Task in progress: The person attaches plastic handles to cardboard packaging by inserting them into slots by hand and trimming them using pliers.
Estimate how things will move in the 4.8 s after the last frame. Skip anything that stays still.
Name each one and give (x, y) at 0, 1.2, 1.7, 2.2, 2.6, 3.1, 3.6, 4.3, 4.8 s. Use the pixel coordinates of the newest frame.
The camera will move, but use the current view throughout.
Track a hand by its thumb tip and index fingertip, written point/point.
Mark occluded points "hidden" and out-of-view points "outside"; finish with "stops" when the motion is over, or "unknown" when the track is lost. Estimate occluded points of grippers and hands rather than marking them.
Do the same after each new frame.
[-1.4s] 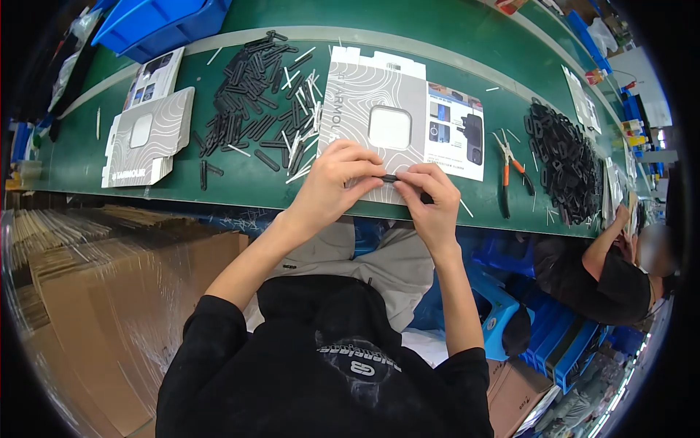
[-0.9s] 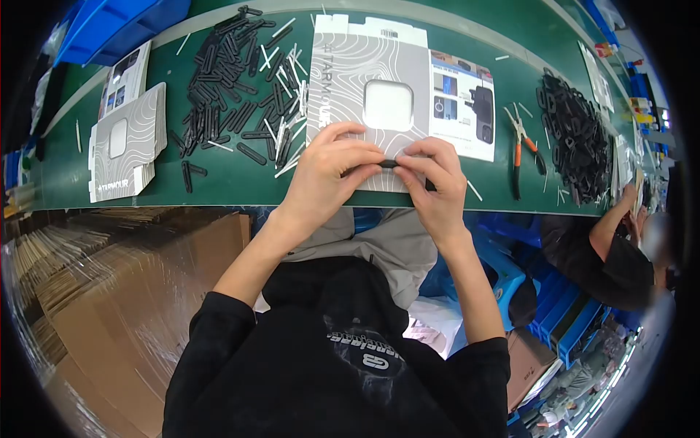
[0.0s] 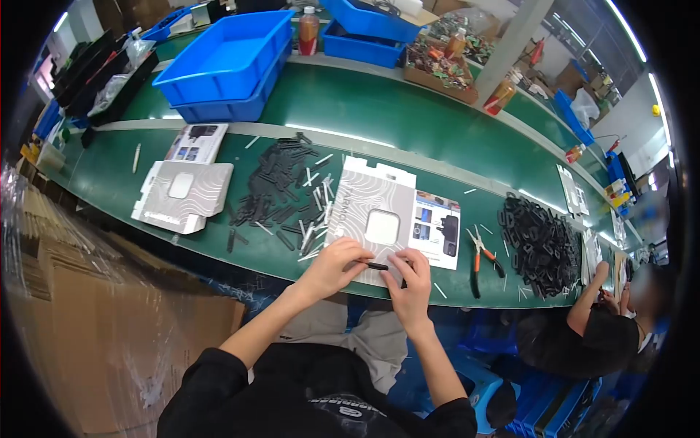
flat grey printed cardboard package: (389, 222) (383, 240) (395, 247) (402, 253) (403, 255) (402, 254) (402, 254) (386, 250) (389, 243)
orange-handled pliers: (481, 254) (474, 320) (406, 339) (403, 340) (404, 340) (391, 341) (389, 338) (387, 339) (392, 337)
black plastic handle: (377, 266) (373, 290) (397, 297) (396, 303) (395, 307) (394, 306) (394, 305) (372, 300) (364, 287)
left hand: (364, 268)/(371, 259) (364, 280)/(370, 275) (387, 292)/(397, 286) (385, 296)/(392, 294) stops
right hand: (383, 275)/(388, 260) (488, 338)/(457, 321) (399, 364)/(393, 339) (396, 364)/(393, 337) (394, 365)/(395, 338) (382, 363)/(383, 336) (381, 365)/(380, 340) (377, 360)/(381, 337) (383, 358)/(384, 343)

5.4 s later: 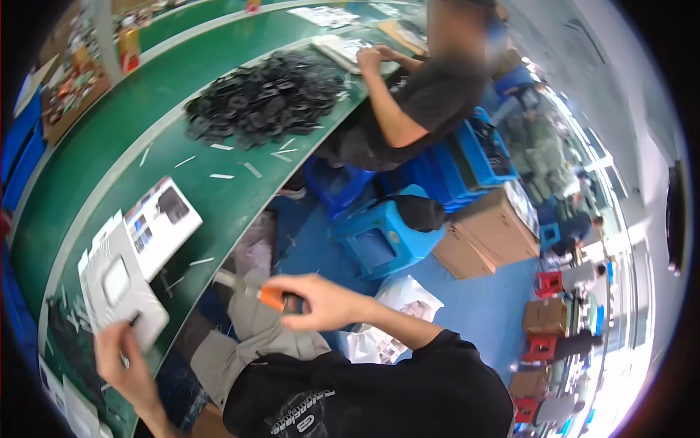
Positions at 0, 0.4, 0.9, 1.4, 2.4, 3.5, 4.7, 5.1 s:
flat grey printed cardboard package: (129, 261) (59, 145) (80, 141) stops
flat grey printed cardboard package: (70, 403) (70, 403) (70, 403) hidden (110, 254) (113, 273) (140, 260) (115, 284)
orange-handled pliers: (262, 293) (174, 200) (172, 194) (172, 194) (198, 172) stops
black plastic handle: (133, 320) (82, 177) (154, 96) stops
black plastic handle: hidden hidden hidden hidden hidden (170, 303) (161, 314) (153, 305)
left hand: (129, 333)/(128, 323) (91, 182)/(92, 171) (110, 216)/(92, 192) (89, 405)/(75, 406) (152, 311)/(146, 294) (139, 312)/(140, 303) (162, 330)/(157, 320) (79, 372)/(73, 367)
right hand: (290, 321)/(268, 296) (191, 225)/(180, 191) (191, 221)/(174, 192) (190, 219)/(175, 191) (214, 187)/(213, 157) (184, 301)/(178, 299) (177, 329)/(153, 302) (155, 308)/(150, 306)

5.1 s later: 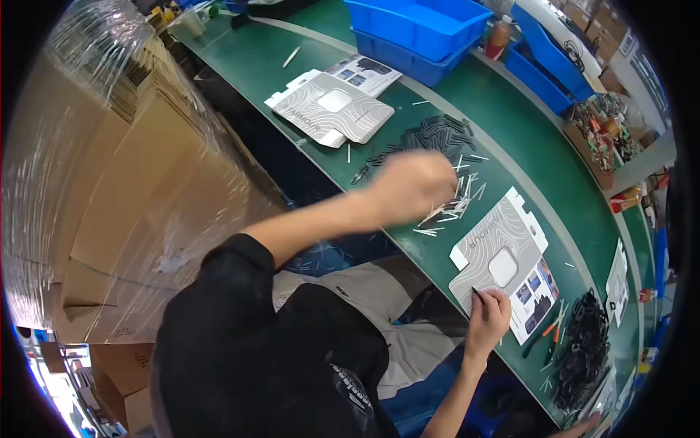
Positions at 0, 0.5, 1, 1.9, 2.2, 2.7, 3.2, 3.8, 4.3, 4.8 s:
black plastic retaining strip: hidden hidden (432, 149) (488, 291) (482, 292) stops
left hand: (446, 193)/(448, 184) (416, 177)/(419, 157) (428, 152)/(431, 149) (482, 286)/(490, 285) (475, 292)/(482, 293) (474, 295)/(482, 295) (477, 294)/(484, 294) (475, 295)/(482, 293) stops
right hand: (475, 298)/(479, 295) (476, 299)/(481, 297) (476, 298)/(482, 296) (485, 304)/(497, 296) (477, 302)/(488, 294) (481, 306)/(488, 300) (478, 307)/(485, 300) (481, 305)/(488, 297) (481, 305)/(486, 297) (479, 309)/(485, 303)

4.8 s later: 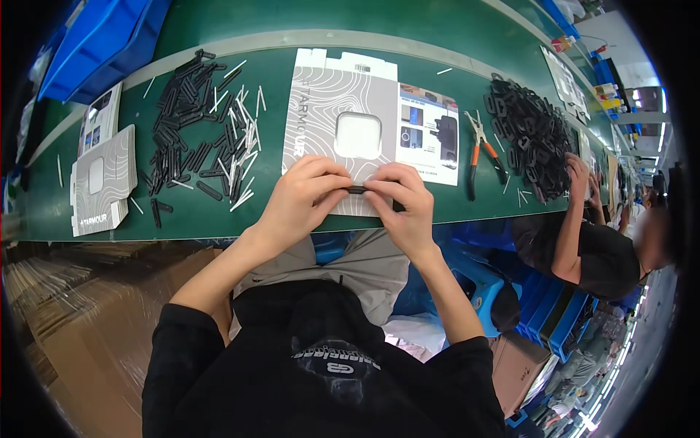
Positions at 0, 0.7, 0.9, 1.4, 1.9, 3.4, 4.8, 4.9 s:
flat grey printed cardboard package: (366, 129) (369, 124) (374, 121) (382, 115) (378, 125) (367, 145) stops
orange-handled pliers: (481, 148) (481, 150) (481, 146) (484, 158) (397, 273) (386, 268) (376, 271) (374, 271)
black plastic handle: (358, 189) (355, 179) (361, 175) (371, 168) (372, 180) (364, 207) (373, 207) (372, 207)
black plastic retaining strip: (354, 189) (356, 191) (356, 191) (354, 194) (359, 207) (369, 226) (375, 224) (376, 224)
left hand: (341, 197)/(349, 186) (337, 194)/(347, 184) (337, 195)/(346, 184) (339, 200)/(344, 193) (340, 205)/(345, 200) (347, 228)/(358, 223) (352, 230)/(360, 223) (353, 225)/(362, 220)
right hand: (368, 198)/(367, 189) (463, 179)/(497, 158) (468, 181)/(498, 158) (486, 187)/(483, 181) (417, 310)/(370, 277) (383, 307)/(380, 270) (375, 312)/(370, 276) (376, 310)/(371, 275)

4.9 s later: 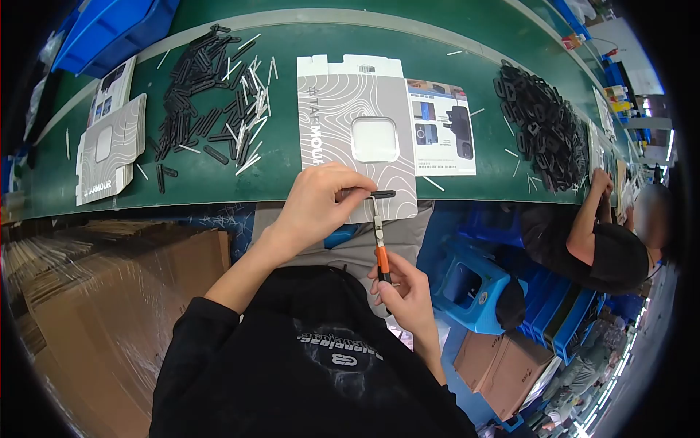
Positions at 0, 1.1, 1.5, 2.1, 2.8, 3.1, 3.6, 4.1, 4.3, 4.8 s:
flat grey printed cardboard package: (380, 134) (594, 91) outside outside stops
flat grey printed cardboard package: (109, 135) (109, 135) (109, 135) (103, 139) (44, 102) (380, 54) (375, 77) (375, 71) (372, 75) (376, 90)
orange-handled pliers: (381, 250) (471, 190) (447, 126) (449, 124) (448, 124) (478, 125) stops
black plastic handle: (381, 194) (624, 236) outside (540, 22) stops
black plastic handle: hidden hidden hidden hidden hidden hidden (513, 117) (395, 145) (398, 138) (399, 147)
black plastic retaining strip: (384, 194) (355, 119) hidden hidden hidden hidden hidden hidden hidden hidden
left hand: (360, 194)/(370, 188) (325, 130)/(334, 114) outside (142, 143)/(126, 138) unknown
right hand: (381, 289)/(377, 252) (458, 229)/(483, 196) (452, 164)/(463, 138) (445, 161)/(454, 139) (446, 163)/(457, 142) (480, 145)/(494, 134) (506, 120)/(513, 117) (393, 142)/(393, 161) (403, 132)/(395, 151) (402, 144)/(393, 155)

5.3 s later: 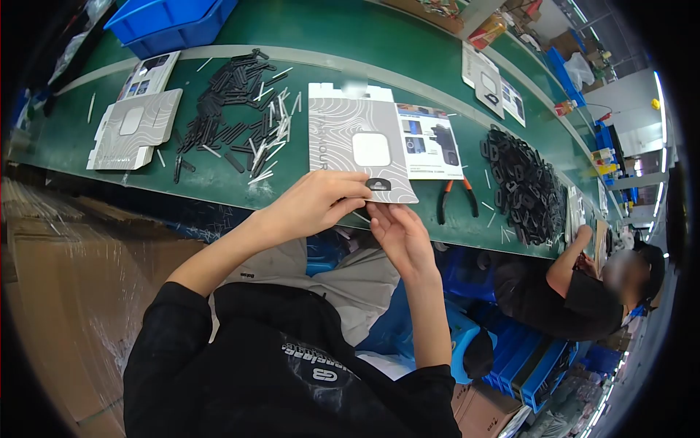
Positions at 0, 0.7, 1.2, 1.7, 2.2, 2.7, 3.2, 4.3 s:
flat grey printed cardboard package: (377, 142) (350, 147) (345, 144) (348, 145) (358, 145) (362, 143) (363, 142) (363, 136)
black plastic handle: (378, 184) (355, 194) (354, 195) (352, 194) (349, 194) (358, 196) (357, 197) (350, 195)
black plastic retaining strip: hidden hidden hidden (238, 95) (303, 138) (346, 190) stops
left hand: (357, 206)/(366, 198) (349, 197)/(354, 189) (240, 112)/(243, 101) (232, 103)/(233, 98) (290, 147)/(288, 143) (338, 193)/(341, 189) (337, 195)/(346, 188) (336, 199)/(344, 189)
right hand: (391, 205)/(382, 195) (356, 252)/(344, 235) (351, 201)/(352, 190) (351, 199)/(353, 193) (353, 197)/(355, 189) (349, 200)/(354, 188) (353, 203)/(358, 198) (352, 203)/(355, 195)

